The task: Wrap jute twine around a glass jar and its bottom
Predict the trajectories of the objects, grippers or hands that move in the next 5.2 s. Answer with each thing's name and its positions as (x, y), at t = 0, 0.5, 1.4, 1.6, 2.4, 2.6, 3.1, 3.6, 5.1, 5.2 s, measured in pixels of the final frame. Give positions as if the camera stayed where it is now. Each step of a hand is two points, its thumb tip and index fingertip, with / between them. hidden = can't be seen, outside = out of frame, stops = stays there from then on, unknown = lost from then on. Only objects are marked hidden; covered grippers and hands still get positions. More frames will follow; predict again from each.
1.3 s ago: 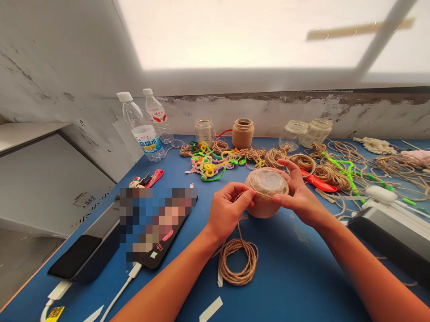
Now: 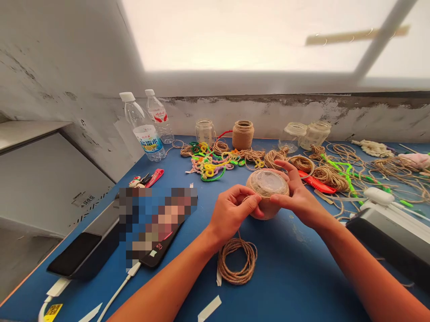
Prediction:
coil of jute twine: (237, 260) (237, 260) (236, 260) (236, 260) (237, 256) (237, 255) (239, 252) (240, 252) (243, 247) (243, 247)
left hand: (263, 196)/(257, 200) (257, 191)/(252, 196) (257, 193)/(254, 197) (260, 196)/(256, 199) (263, 195)/(257, 199) (262, 194)/(256, 199) (256, 189)/(252, 195) (261, 196)/(255, 199) (267, 201)/(257, 202) (267, 200)/(257, 202)
right hand: (268, 196)/(273, 162) (272, 196)/(275, 162) (274, 194)/(279, 163) (269, 195)/(277, 164) (276, 189)/(278, 160) (270, 192)/(278, 159) (271, 192)/(279, 161) (269, 191)/(276, 162) (275, 194)/(279, 162) (275, 194)/(280, 161)

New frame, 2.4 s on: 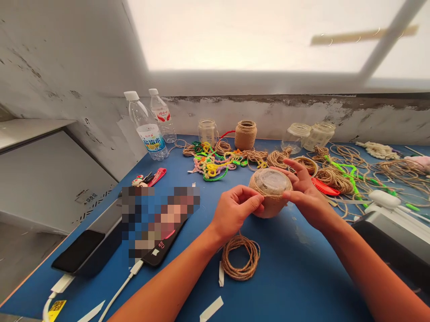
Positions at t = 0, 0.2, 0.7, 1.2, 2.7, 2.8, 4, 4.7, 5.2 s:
coil of jute twine: (241, 257) (240, 256) (242, 253) (243, 253) (246, 248) (246, 248) (247, 250) (247, 250) (251, 252)
left hand: (267, 196)/(260, 200) (266, 195)/(260, 200) (260, 190)/(255, 195) (265, 196)/(259, 200) (271, 202)/(261, 203) (271, 201)/(261, 203) (269, 210)/(263, 179) (280, 209)/(275, 160) (260, 201)/(267, 197)
right hand: (280, 190)/(282, 161) (274, 193)/(282, 160) (275, 193)/(283, 161) (273, 192)/(281, 163) (279, 196)/(284, 163) (279, 195)/(284, 162) (264, 197)/(272, 171) (267, 193)/(273, 170) (269, 195)/(272, 169)

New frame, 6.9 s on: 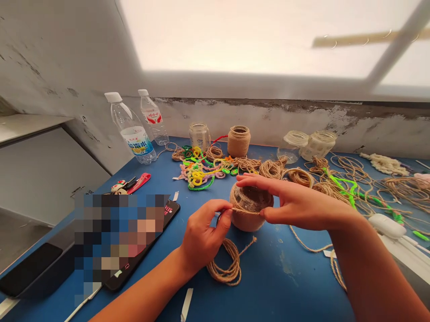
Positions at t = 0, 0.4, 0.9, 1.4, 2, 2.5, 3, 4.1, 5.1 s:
coil of jute twine: (224, 261) (224, 258) (223, 257) (222, 259) (221, 258) (221, 258) (220, 257) (219, 252) (217, 246)
left hand: (228, 211)/(233, 207) (227, 211)/(232, 206) (229, 211)/(235, 208) (228, 209)/(232, 208) (230, 212)/(233, 211) (231, 213)/(232, 213) (231, 214)/(231, 217) (231, 213)/(231, 215) (225, 211)/(230, 210)
right hand: (270, 212)/(236, 185) (268, 212)/(236, 183) (256, 213)/(237, 179) (248, 210)/(237, 181) (254, 214)/(234, 178) (242, 214)/(233, 180) (242, 214)/(236, 181) (253, 218)/(241, 176) (244, 214)/(234, 184)

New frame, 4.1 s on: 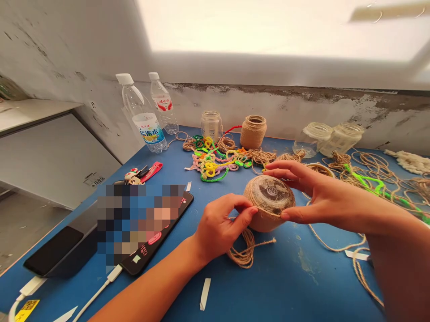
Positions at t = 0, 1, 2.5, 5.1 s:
twine-wrapped glass jar: (268, 203) (268, 203) (269, 205) (256, 212)
coil of jute twine: (241, 248) (238, 242) (236, 244) (261, 212)
right hand: (279, 216)/(263, 171) (269, 212)/(255, 178) (266, 212)/(259, 160) unknown

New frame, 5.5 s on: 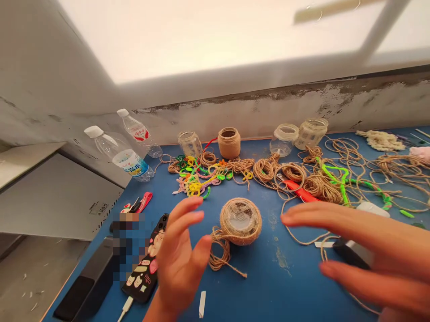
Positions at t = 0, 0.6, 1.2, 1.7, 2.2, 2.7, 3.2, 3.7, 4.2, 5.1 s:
twine-wrapped glass jar: (241, 222) (242, 222) (246, 223) (249, 223) (248, 223) (248, 223) (248, 223) (249, 224) stops
coil of jute twine: (219, 250) (219, 250) (219, 250) (224, 238) (224, 244) (228, 245) (221, 240) (224, 237) stops
left hand: (219, 243)/(208, 202) (238, 236)/(225, 197) (247, 248)/(224, 205) (236, 239)/(240, 241) (233, 239)/(235, 236) (232, 243)/(234, 245) (231, 236)/(234, 237) (228, 235)/(233, 229) (228, 234)/(234, 230) (232, 235)/(235, 233)

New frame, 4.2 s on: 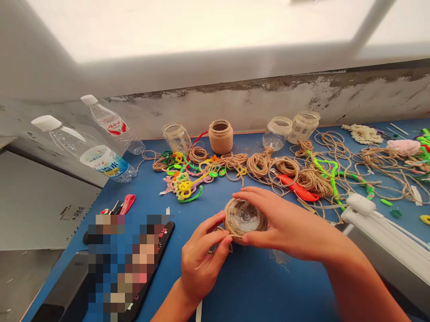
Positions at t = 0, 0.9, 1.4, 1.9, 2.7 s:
coil of jute twine: (222, 244) (219, 245) (220, 252) (218, 252) (216, 252)
left hand: (226, 238)/(232, 234) (230, 240)/(234, 238) (232, 242)/(234, 244) (228, 239)/(232, 240) (228, 241)/(229, 235)
right hand: (244, 239)/(231, 198) (249, 241)/(231, 195) (261, 238)/(238, 195) (248, 238)/(232, 200) (246, 240)/(231, 203)

